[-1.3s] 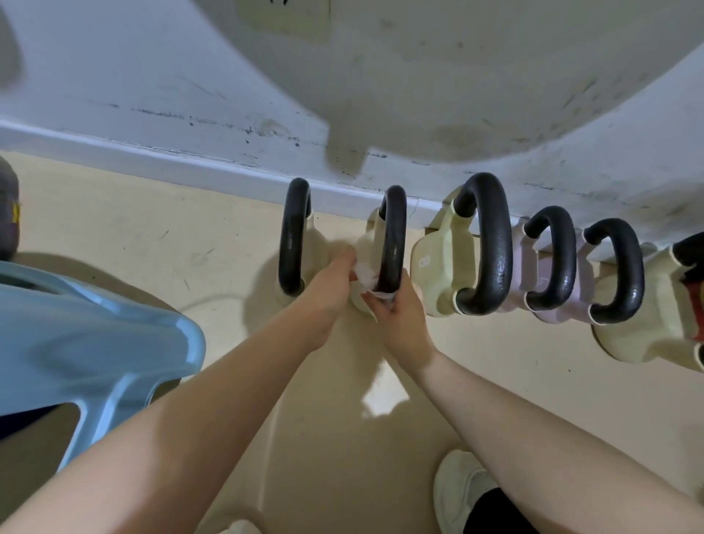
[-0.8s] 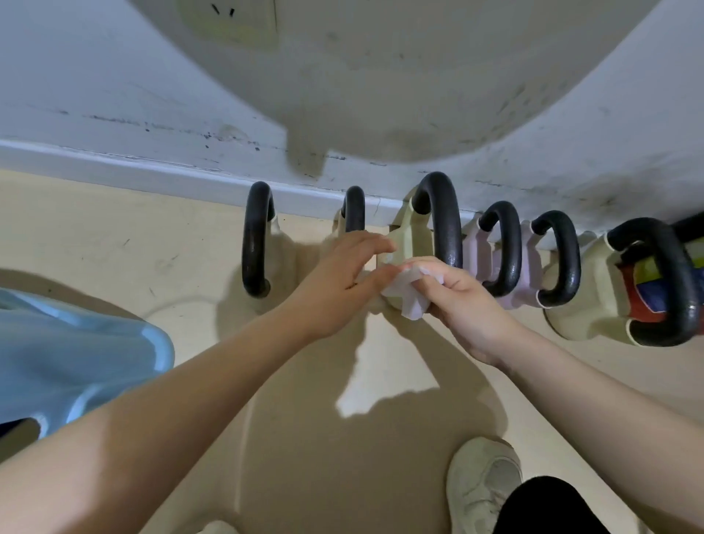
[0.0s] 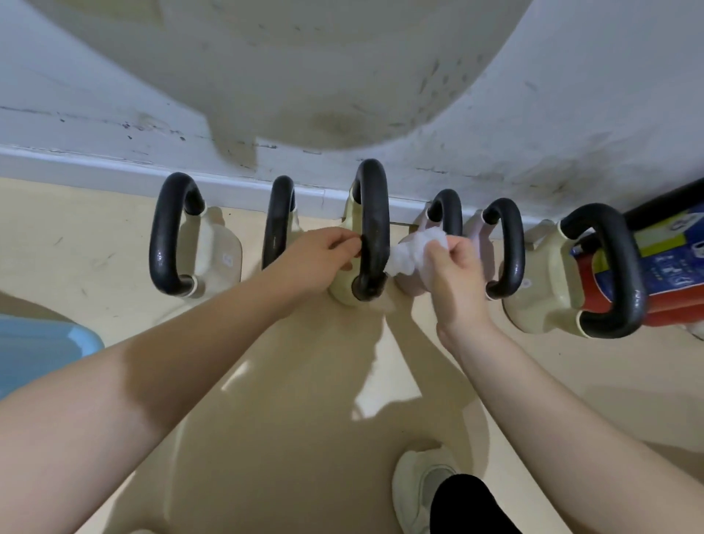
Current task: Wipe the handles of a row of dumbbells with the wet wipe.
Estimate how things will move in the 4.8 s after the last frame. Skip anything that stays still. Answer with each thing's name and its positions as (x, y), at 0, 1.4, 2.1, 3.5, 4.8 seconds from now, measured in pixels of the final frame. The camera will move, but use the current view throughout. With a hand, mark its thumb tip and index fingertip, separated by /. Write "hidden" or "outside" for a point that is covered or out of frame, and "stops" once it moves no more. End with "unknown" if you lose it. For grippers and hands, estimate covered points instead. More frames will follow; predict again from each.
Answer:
white wet wipe: (416, 252) (379, 206) (361, 245) (364, 270) (351, 287)
left hand: (360, 238)/(367, 237) (324, 198)/(349, 209) (354, 238)/(357, 231) (338, 195)/(351, 204) (382, 235)/(378, 234)
right hand: (429, 246)/(425, 255) (398, 223)/(389, 201) (368, 229)/(379, 216) (350, 257)/(357, 250) (345, 284)/(374, 244)

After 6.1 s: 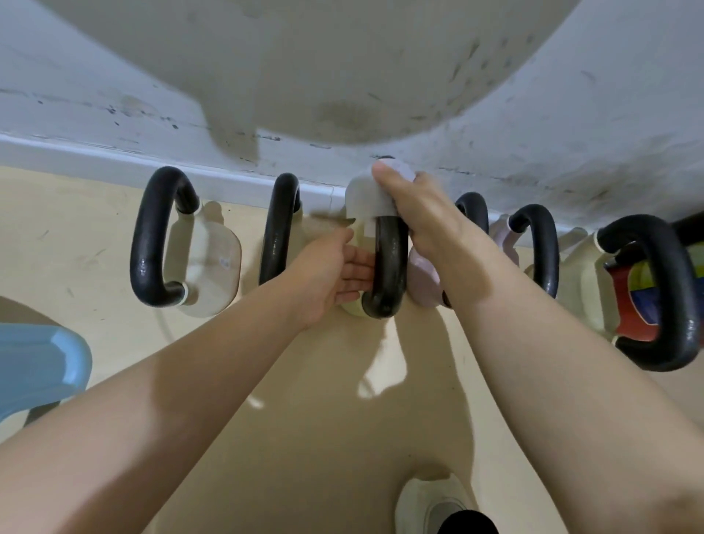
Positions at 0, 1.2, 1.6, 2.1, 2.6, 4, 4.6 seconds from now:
white wet wipe: (374, 193) (404, 204) (395, 202) (375, 217) (387, 205) (375, 275) (389, 317)
pale green kettlebell with black handle: (380, 251) (377, 253) (379, 250) (371, 266) (380, 267) (380, 225) (380, 225)
left hand: (353, 230)/(385, 263) (362, 190)/(391, 213) (380, 197)/(395, 206) (407, 248)/(402, 244) (413, 297)/(410, 267) (379, 311)/(350, 251) (379, 244)/(375, 229)
right hand: (374, 164)/(383, 185) (379, 228)/(376, 190) (392, 168)/(374, 176) (360, 186)/(350, 188) (378, 180)/(397, 199) (359, 268)/(392, 238) (372, 317)/(372, 296)

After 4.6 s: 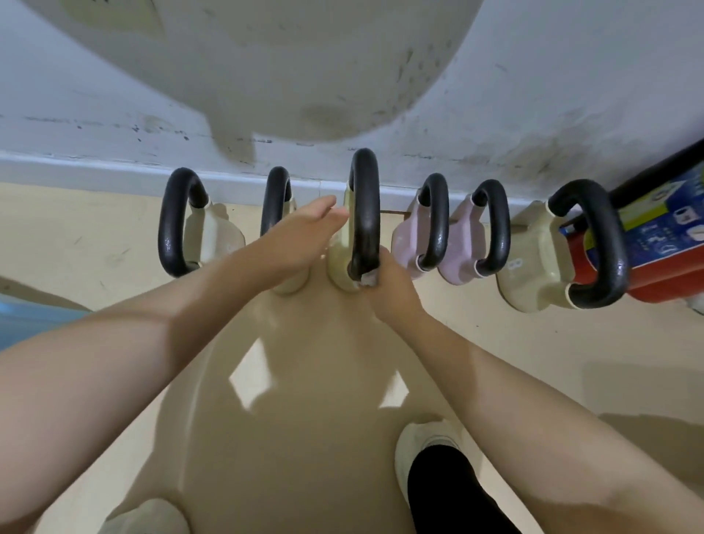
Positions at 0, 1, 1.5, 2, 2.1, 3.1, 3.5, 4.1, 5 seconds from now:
white wet wipe: (370, 276) (480, 231) (436, 200) (430, 218) (432, 212) (433, 243) (444, 220) (431, 192) (423, 192)
pink kettlebell with black handle: (420, 229) (420, 229) (420, 229) (420, 229) (420, 229) (433, 219) (428, 220) (423, 234) (422, 241)
left hand: (350, 206)/(349, 200) (430, 191)/(424, 189) (419, 185)/(440, 206) (405, 169)/(429, 182) (412, 176)/(436, 190) (429, 194)/(445, 209) (407, 182)/(437, 208) (401, 191)/(441, 217) (457, 247)/(441, 246)
right hand: (356, 278)/(354, 261) (491, 215)/(495, 218) (440, 196)/(438, 200) (422, 220)/(419, 223) (422, 215)/(420, 217) (420, 248)/(432, 233) (430, 226)/(430, 220) (435, 183)/(423, 182) (430, 166)/(418, 192)

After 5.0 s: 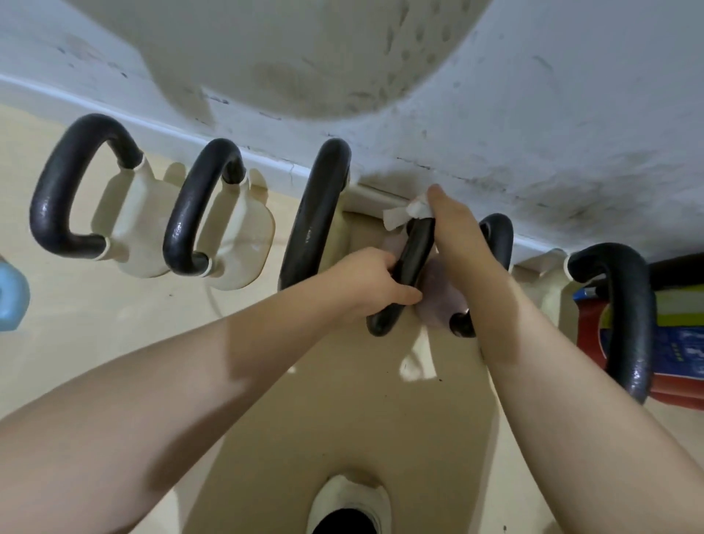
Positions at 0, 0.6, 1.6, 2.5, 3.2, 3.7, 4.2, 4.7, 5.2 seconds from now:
white wet wipe: (407, 211) hidden (402, 245) (301, 228) (256, 327) (392, 276) (443, 308) (582, 298) (469, 283)
pink kettlebell with black handle: (398, 268) (393, 262) (425, 239) stops
left hand: (425, 298)/(411, 287) (417, 280)/(409, 270) (365, 297)/(393, 266) (237, 195)/(307, 228) (279, 171)/(320, 199) (407, 262)/(395, 259) (429, 288)/(422, 299) (489, 268)/(500, 282) (500, 211)/(482, 257)
right hand: (424, 179)/(402, 209) (427, 192)/(409, 207) (390, 275)/(391, 264) (244, 273)/(264, 245) (248, 322)/(254, 321) (441, 208)/(370, 234) (484, 284)/(450, 290) (575, 285)/(524, 293) (474, 274)/(473, 266)

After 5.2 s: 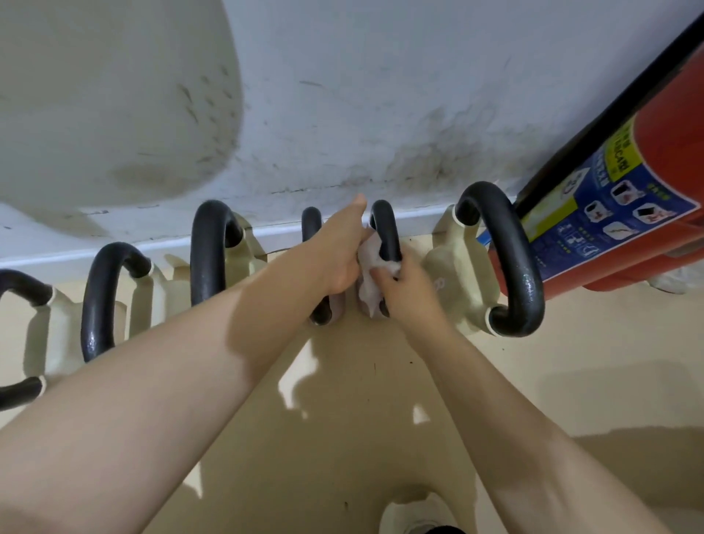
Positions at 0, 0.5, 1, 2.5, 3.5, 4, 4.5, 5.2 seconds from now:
white wet wipe: (375, 270) (377, 247) (382, 304) hidden (382, 219) (385, 227) (403, 246) (429, 272)
pink kettlebell with black handle: (381, 255) (381, 255) (386, 257) (388, 295) (380, 266) (380, 264) (382, 247) (382, 247)
left hand: (366, 201)/(380, 243) (361, 210)/(388, 235) (393, 239)/(398, 250) (405, 301)/(407, 282) (391, 252)/(396, 246) (374, 230)/(391, 241) (316, 223)/(346, 236) (380, 262)/(399, 271)
right hand: (373, 260)/(374, 253) (372, 239)/(390, 224) (378, 304)/(393, 272) (368, 250)/(387, 279) (384, 218)/(372, 212) (388, 235)/(383, 208) (377, 293)/(374, 295) (446, 259)/(428, 261)

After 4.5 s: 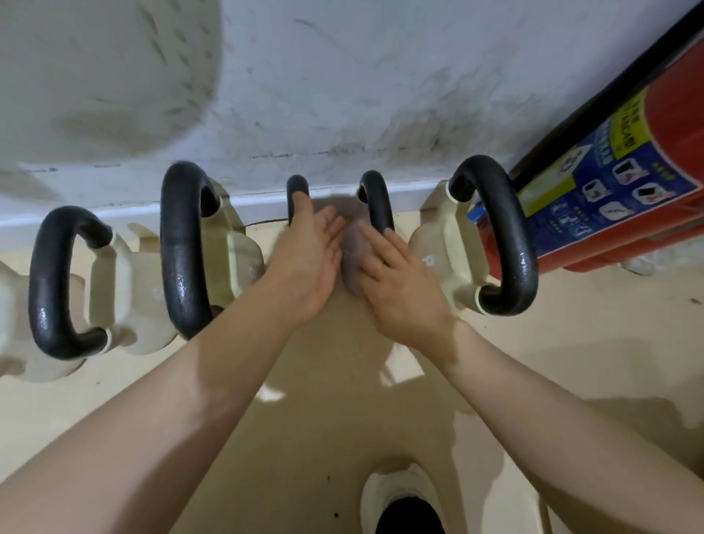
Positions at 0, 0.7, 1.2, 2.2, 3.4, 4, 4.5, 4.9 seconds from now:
white wet wipe: (397, 219) (423, 248) (429, 259) (448, 288) (496, 278) (484, 291) (489, 300) (485, 259)
left hand: (304, 191)/(335, 207) (372, 236)/(391, 246) (377, 255)/(390, 236) (480, 282)/(464, 253) (526, 226)/(493, 207) (515, 221)/(495, 210) (514, 222)/(490, 203) (515, 221)/(489, 203)
right hand: (367, 269)/(362, 271) (441, 234)/(423, 236) (399, 264)/(385, 280) (451, 273)/(429, 255) (545, 267)/(545, 277) (488, 293)/(504, 279) (482, 278)/(496, 275) (497, 251)/(517, 230)

